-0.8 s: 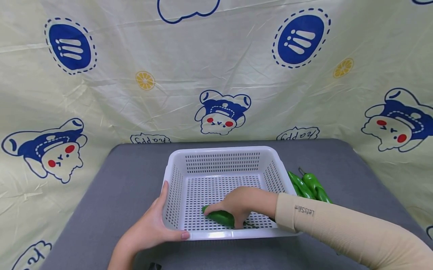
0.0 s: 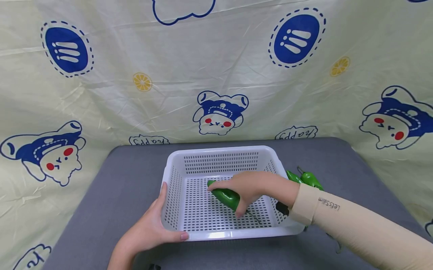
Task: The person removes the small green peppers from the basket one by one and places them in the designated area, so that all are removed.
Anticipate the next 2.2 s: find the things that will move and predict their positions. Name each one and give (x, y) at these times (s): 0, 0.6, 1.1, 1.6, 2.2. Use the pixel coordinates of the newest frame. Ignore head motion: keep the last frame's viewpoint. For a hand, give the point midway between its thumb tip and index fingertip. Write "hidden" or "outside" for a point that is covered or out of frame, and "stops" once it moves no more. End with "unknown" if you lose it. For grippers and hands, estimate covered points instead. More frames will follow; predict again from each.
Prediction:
small green pepper: (227, 197) (271, 172) (315, 187) (316, 198) (314, 206)
right hand: (229, 203) (270, 175) (310, 184) (311, 196) (305, 184)

